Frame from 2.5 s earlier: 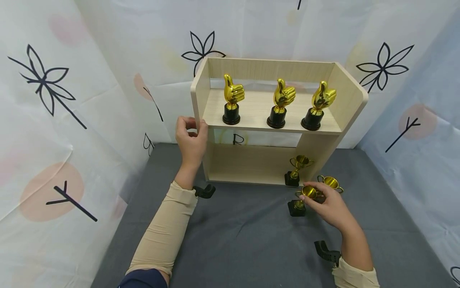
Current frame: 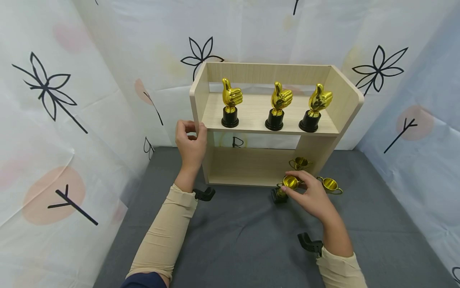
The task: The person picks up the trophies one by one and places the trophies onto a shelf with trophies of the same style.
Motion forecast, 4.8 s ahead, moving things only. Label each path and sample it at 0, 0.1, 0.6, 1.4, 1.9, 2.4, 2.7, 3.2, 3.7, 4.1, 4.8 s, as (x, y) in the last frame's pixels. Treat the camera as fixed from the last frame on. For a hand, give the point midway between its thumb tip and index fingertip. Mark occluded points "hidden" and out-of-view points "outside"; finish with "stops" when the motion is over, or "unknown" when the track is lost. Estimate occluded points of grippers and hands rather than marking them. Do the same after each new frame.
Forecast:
gold cup trophy with black base: (285, 189) (283, 188) (278, 184) (271, 177) (270, 175) (269, 174) stops
right hand: (284, 182) (282, 180) (278, 177) (270, 170) (269, 167) (267, 166) (266, 166) (266, 167) (266, 167) (265, 165) (264, 163)

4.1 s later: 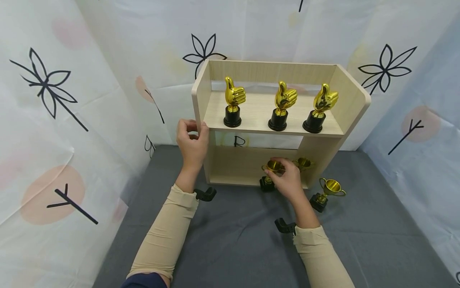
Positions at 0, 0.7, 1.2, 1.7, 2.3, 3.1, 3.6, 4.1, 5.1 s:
right hand: (267, 165) (266, 163) (265, 160) (265, 159) (265, 159) (269, 157) (280, 160) (294, 163) (315, 168)

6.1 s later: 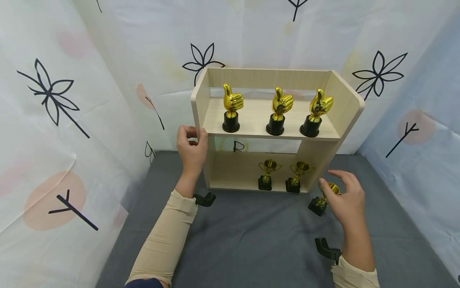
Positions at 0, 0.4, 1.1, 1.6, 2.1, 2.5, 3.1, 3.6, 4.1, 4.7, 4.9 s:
right hand: (326, 178) (327, 180) (328, 186) (329, 186) (332, 185) (331, 187) (330, 188) (329, 188) (328, 187) (323, 185) (322, 185)

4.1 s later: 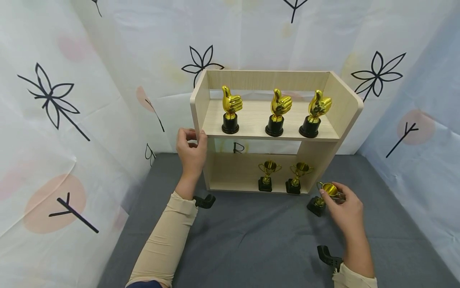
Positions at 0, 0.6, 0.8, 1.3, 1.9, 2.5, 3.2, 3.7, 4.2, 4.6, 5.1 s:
gold cup trophy with black base: (323, 198) (319, 197) (318, 197) (318, 197) (317, 198) (316, 198) (315, 197) (314, 198) (313, 198) (310, 198) (305, 198)
right hand: (328, 188) (323, 186) (322, 186) (322, 187) (321, 189) (319, 188) (318, 188) (317, 188) (316, 189) (312, 189) (307, 188)

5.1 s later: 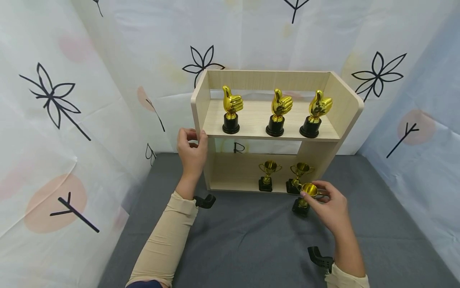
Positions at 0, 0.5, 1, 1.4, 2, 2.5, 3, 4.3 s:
gold cup trophy with black base: (305, 198) (299, 200) (295, 200) (290, 201) (289, 200) (288, 200) (288, 200) (285, 199)
right hand: (307, 188) (301, 188) (295, 189) (291, 189) (290, 190) (289, 189) (289, 189) (284, 190)

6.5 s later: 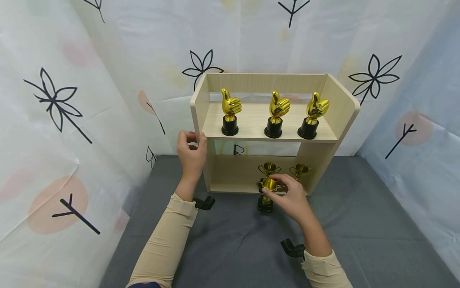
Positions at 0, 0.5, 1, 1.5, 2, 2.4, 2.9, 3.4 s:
gold cup trophy with black base: (267, 194) (264, 194) (261, 194) (259, 193) (258, 192) (257, 192) stops
right hand: (265, 185) (262, 185) (259, 185) (257, 184) (257, 183) (256, 183) stops

